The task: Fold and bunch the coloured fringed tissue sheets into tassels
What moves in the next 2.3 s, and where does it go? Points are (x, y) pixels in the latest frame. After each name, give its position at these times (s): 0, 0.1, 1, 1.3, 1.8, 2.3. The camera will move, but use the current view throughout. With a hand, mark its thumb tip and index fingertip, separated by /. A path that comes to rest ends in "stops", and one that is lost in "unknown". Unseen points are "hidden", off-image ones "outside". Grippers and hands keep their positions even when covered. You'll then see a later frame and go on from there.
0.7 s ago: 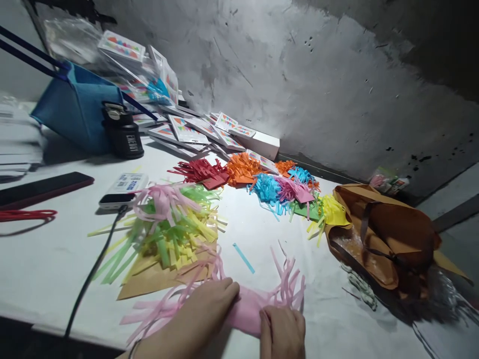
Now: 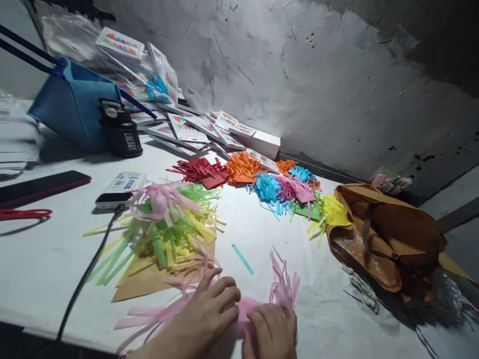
pink fringed tissue sheet: (244, 313) (240, 313) (240, 313) (238, 320) (237, 316) (234, 323)
left hand: (236, 310)/(236, 318) (236, 311)/(229, 326) (238, 310)/(231, 310) (229, 309)/(221, 323) (234, 316)/(227, 319) (233, 315)/(228, 326)
right hand: (254, 324)/(245, 318) (252, 324)/(241, 322) (246, 318)/(238, 323) (260, 322)/(250, 327) (250, 319)/(240, 325) (248, 325)/(241, 334)

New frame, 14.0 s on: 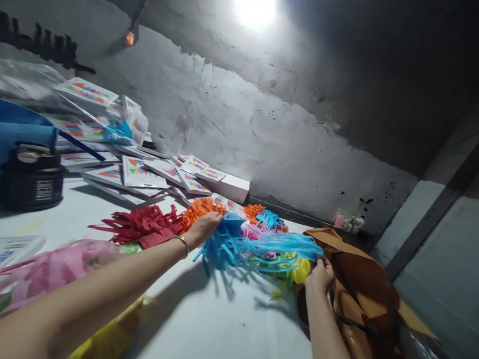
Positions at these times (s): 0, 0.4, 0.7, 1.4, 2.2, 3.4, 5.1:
blue fringed tissue sheet: hidden (275, 328) outside outside outside outside outside
left hand: (228, 228)/(228, 223) (275, 331)/(287, 285) outside outside outside outside outside

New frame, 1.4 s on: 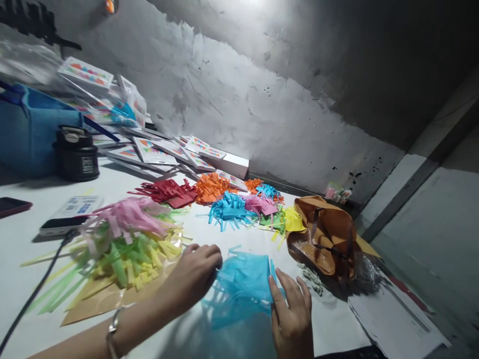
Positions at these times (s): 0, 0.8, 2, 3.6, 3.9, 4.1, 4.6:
blue fringed tissue sheet: (243, 282) (245, 306) (207, 312) (216, 309) (216, 310) (217, 305) (211, 303)
left hand: (213, 271)/(220, 275) (242, 264)/(257, 313) (191, 348)/(201, 353) (199, 296)/(198, 304) (201, 294)/(198, 304) (202, 293)/(199, 303) (205, 317)/(206, 317)
right hand: (281, 299)/(267, 278) (279, 316)/(270, 293) (218, 358)/(212, 341) (245, 328)/(246, 343) (274, 320)/(275, 320) (247, 314)/(245, 305) (220, 317)/(211, 310)

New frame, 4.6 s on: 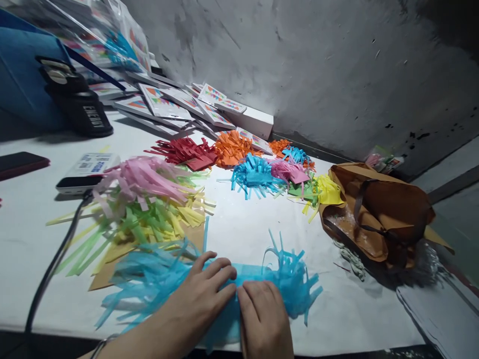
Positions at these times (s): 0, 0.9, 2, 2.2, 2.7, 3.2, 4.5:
blue fringed tissue sheet: (238, 281) (225, 289) (233, 292) (233, 292) (239, 303) (241, 303) outside
left hand: (233, 292)/(234, 294) (204, 286)/(217, 284) (226, 282)/(224, 286) (230, 290)/(225, 295) (231, 298)/(225, 299) (239, 293)/(228, 301) outside
right hand: (250, 303)/(239, 289) (238, 295)/(233, 297) (243, 297)/(235, 296) (241, 293)/(234, 298) (258, 311)/(247, 312) (257, 303)/(243, 302) outside/(302, 351)

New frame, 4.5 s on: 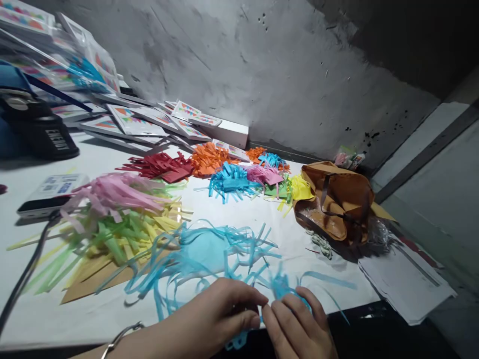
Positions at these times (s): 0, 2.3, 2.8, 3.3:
blue fringed tissue sheet: (260, 318) hidden hidden (311, 285)
left hand: (264, 322)/(271, 321) (322, 212)/(321, 208) unknown

